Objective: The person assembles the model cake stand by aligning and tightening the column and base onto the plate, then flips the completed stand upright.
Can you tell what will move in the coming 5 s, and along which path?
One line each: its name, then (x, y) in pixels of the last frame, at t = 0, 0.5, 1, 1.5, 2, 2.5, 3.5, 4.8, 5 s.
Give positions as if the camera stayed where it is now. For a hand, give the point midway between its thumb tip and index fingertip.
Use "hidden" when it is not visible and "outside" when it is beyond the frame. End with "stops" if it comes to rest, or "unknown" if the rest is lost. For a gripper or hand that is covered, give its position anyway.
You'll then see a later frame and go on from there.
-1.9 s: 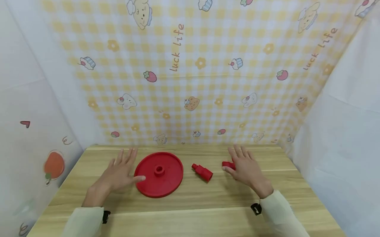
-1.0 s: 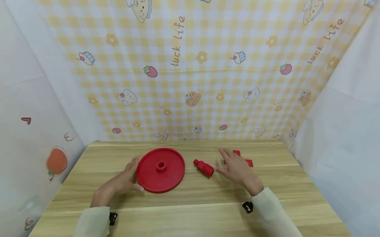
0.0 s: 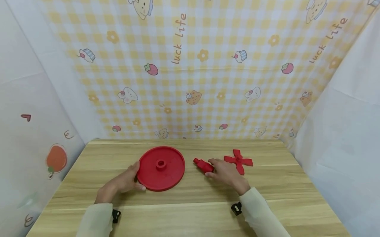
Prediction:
red cylindrical column: (204, 166) (204, 166) (202, 164) (195, 160) (184, 156) (174, 160) (170, 158) (161, 159) (161, 159)
right hand: (205, 170) (205, 172) (203, 170) (196, 164) (185, 159) (174, 162) (169, 158) (157, 155) (157, 156)

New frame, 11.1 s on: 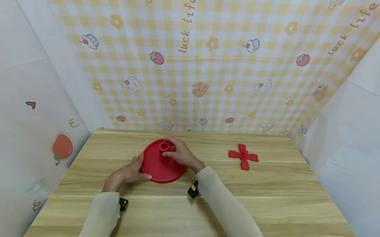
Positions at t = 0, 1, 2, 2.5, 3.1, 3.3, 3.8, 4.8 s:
right hand: (160, 147) (159, 148) (160, 150) (160, 148) (188, 141) (208, 138) (241, 142) (253, 159)

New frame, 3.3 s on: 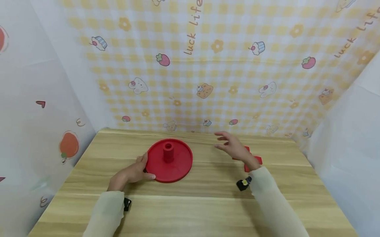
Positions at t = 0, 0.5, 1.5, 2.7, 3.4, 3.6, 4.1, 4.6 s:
red cross-shaped base: (249, 159) (249, 159) (247, 158) (238, 151) (222, 146) (217, 145) (208, 145) (202, 145)
right hand: (212, 139) (245, 144) (257, 162) (248, 152) (233, 146) (227, 144) (216, 138) (206, 135)

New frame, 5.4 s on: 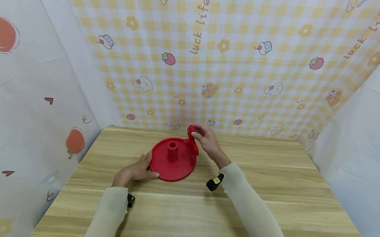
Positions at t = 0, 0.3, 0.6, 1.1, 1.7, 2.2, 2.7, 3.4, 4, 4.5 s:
red cross-shaped base: (192, 140) (184, 139) (175, 137) (171, 138) (169, 142) (173, 142) stops
right hand: (189, 130) (177, 129) (166, 132) (156, 139) (158, 138) (177, 139) (183, 142) (181, 153) (182, 138) (184, 141)

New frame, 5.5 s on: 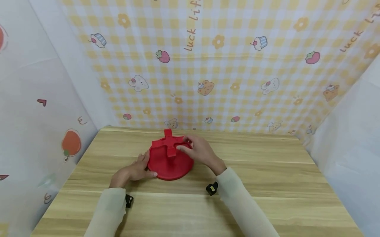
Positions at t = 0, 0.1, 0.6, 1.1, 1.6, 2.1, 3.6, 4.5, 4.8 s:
right hand: (177, 147) (178, 143) (178, 146) (174, 153) (178, 140) (179, 145) (175, 142) (173, 144) (173, 145)

